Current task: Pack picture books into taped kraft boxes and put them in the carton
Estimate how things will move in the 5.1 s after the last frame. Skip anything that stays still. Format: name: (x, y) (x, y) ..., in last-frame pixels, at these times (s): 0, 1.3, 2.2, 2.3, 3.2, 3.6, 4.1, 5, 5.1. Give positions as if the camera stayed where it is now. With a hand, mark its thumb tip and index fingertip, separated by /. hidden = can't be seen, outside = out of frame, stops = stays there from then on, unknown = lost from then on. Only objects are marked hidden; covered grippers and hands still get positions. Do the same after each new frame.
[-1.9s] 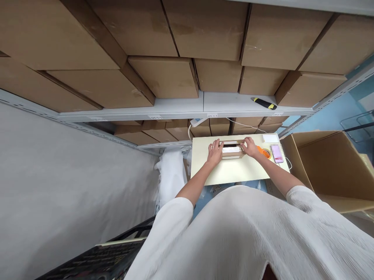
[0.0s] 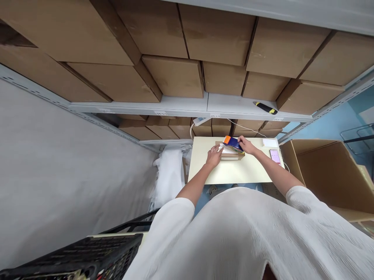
orange and blue tape dispenser: (233, 142) (237, 144) (236, 144) (235, 143) (233, 144) (233, 145) (232, 145) (252, 146) (259, 148)
left hand: (220, 154)/(224, 149) (229, 145)/(226, 141) (213, 144)/(207, 137) (210, 145)/(205, 139) (217, 149)/(213, 147) (216, 150)/(213, 144) (220, 153)/(221, 141) (220, 153)/(222, 143) (220, 153)/(222, 144)
right hand: (238, 143)/(239, 142) (239, 152)/(241, 146) (242, 151)/(241, 145) (243, 149)/(241, 144) (239, 148)/(237, 143) (239, 148)/(237, 143) (239, 150)/(237, 144) (260, 152)/(258, 146) (268, 154)/(264, 148)

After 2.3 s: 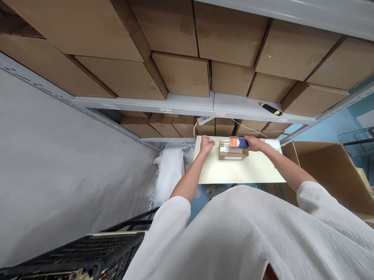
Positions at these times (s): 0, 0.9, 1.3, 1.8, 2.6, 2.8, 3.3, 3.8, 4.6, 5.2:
orange and blue tape dispenser: (238, 142) (236, 144) (236, 144) (235, 144) (256, 146) (263, 148) (264, 148) (262, 149) (255, 148) (257, 125)
left hand: (214, 144)/(209, 138) (220, 149)/(216, 146) (219, 149)/(216, 144) (224, 152)/(224, 140) (224, 153)/(225, 143) (224, 153)/(226, 143) (223, 153)/(225, 143) (224, 153)/(225, 143) (229, 152)/(226, 144) (228, 152)/(226, 144)
right hand: (247, 149)/(245, 144) (242, 148)/(241, 143) (242, 148)/(241, 143) (243, 150)/(241, 144) (263, 152)/(261, 146) (271, 155)/(267, 149) (272, 155)/(268, 149) (270, 155)/(267, 149) (257, 156)/(259, 149) (260, 126)/(260, 131)

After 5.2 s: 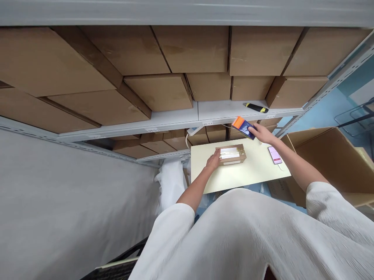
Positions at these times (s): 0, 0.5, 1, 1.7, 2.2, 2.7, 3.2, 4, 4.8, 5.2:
orange and blue tape dispenser: (244, 127) (228, 108) stops
left hand: (224, 157)/(220, 149) (222, 158)/(221, 149) (222, 159)/(224, 152) (230, 158)/(228, 150) (256, 151)/(256, 146) (263, 151)/(262, 148) (266, 148)/(267, 144) (267, 145)/(267, 141) (266, 139)/(267, 136) (257, 139)/(259, 136)
right hand: (247, 127)/(249, 131) (231, 110)/(231, 105) (235, 154)/(233, 148) (239, 159)/(242, 149) (267, 151)/(266, 146) (273, 143)/(272, 139) (272, 141)/(271, 139) (274, 138)/(271, 136) (271, 136)/(270, 135) (276, 139)/(271, 138)

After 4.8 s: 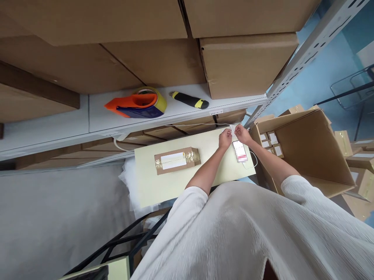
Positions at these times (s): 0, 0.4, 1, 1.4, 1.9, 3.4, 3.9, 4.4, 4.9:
small kraft box: (176, 160) (176, 160) (176, 160) (176, 160) (176, 160) (176, 160) (176, 160) (185, 165) (241, 169)
white adhesive label: (233, 131) (229, 132) (217, 134) (210, 142) (187, 151) (176, 162) (176, 162) (185, 165) (239, 170)
left hand: (230, 136)/(232, 132) (219, 137)/(220, 134) (210, 137)/(208, 136) (207, 142)/(204, 135) (175, 150)/(172, 145) (165, 167)/(168, 159) (169, 172)/(170, 158) (180, 177)/(184, 155) (229, 177)/(240, 160)
right hand: (236, 133)/(235, 131) (244, 134)/(239, 132) (241, 137)/(239, 134) (230, 140)/(230, 136) (197, 149)/(200, 148) (187, 161)/(186, 155) (189, 171)/(189, 156) (195, 172)/(202, 154) (244, 179)/(260, 165)

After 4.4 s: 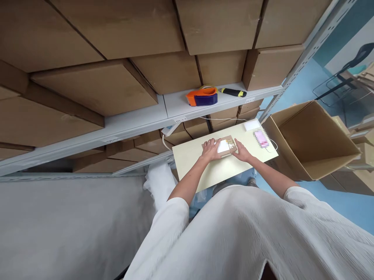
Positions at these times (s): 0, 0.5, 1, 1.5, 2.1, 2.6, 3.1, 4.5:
small kraft box: (223, 147) (271, 140) (320, 146) (308, 145) (298, 145) (297, 147) (296, 155) (295, 158)
white adhesive label: (223, 146) (270, 140) (318, 146) (307, 144) (297, 142) (297, 144) (294, 151) hidden
left hand: (220, 157)/(221, 139) (262, 149)/(268, 132) (305, 152)/(318, 139) (295, 146)/(310, 139) (288, 146)/(298, 139) (284, 149)/(285, 144) (279, 153)/(281, 150) (294, 142)/(296, 140)
right hand: (231, 152)/(234, 137) (274, 147)/(284, 135) (319, 155)/(333, 148) (306, 155)/(321, 146) (298, 151)/(307, 141) (294, 150)/(305, 148) (292, 155)/(300, 153) (303, 151)/(302, 150)

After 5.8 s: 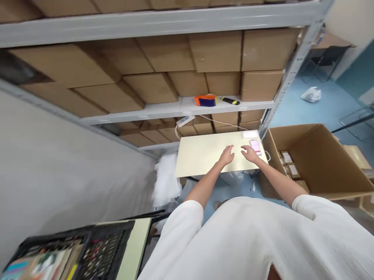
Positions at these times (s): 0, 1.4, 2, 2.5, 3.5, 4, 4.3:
blue-topped picture book: hidden outside outside outside (108, 183) (185, 153) (192, 148)
left hand: (233, 154)/(234, 145) (98, 265)/(85, 261) outside outside (117, 189)/(125, 180) (184, 158)/(191, 155) (191, 155)/(197, 153)
right hand: (242, 151)/(239, 148) (99, 240)/(93, 247) (40, 273)/(25, 278) outside (130, 175)/(130, 176) (194, 153)/(194, 155) (200, 151)/(201, 153)

